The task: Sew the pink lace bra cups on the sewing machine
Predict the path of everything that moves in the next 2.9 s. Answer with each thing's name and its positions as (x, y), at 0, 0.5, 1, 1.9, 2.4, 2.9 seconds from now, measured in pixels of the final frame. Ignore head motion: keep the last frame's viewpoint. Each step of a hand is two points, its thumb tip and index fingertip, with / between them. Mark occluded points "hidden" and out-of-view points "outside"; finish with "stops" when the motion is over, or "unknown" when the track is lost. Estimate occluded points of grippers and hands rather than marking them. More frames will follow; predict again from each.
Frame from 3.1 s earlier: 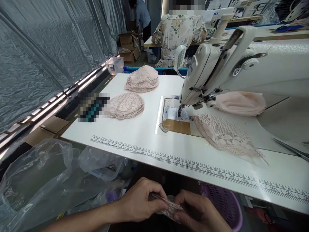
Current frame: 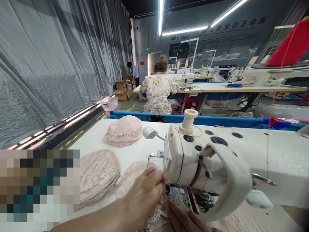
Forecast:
flat pink lace panel: (244, 222) (244, 222) (231, 224) (200, 227) (218, 228) (243, 229)

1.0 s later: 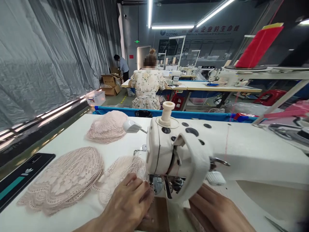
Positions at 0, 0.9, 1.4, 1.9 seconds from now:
flat pink lace panel: (200, 204) (177, 207) (191, 205) (209, 203)
left hand: (153, 201)/(153, 198) (154, 203)/(148, 205) (154, 200)/(150, 202) (152, 199)/(151, 199)

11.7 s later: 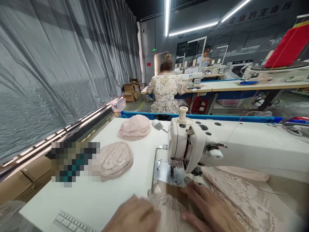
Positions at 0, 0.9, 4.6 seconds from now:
pink lace bra cup: (167, 213) (174, 211) (172, 190)
right hand: (185, 210)/(182, 192) (180, 196)/(183, 207) unknown

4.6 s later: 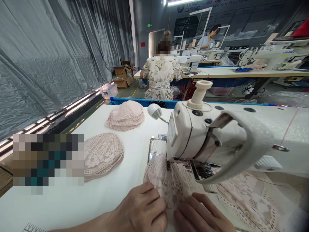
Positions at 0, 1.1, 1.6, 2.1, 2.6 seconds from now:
pink lace bra cup: (169, 187) (165, 178) (163, 160) (164, 164) (161, 159)
left hand: (162, 204)/(156, 221) (171, 196)/(168, 204) (168, 181)/(169, 175) (161, 187)/(164, 181) (160, 178)/(162, 176)

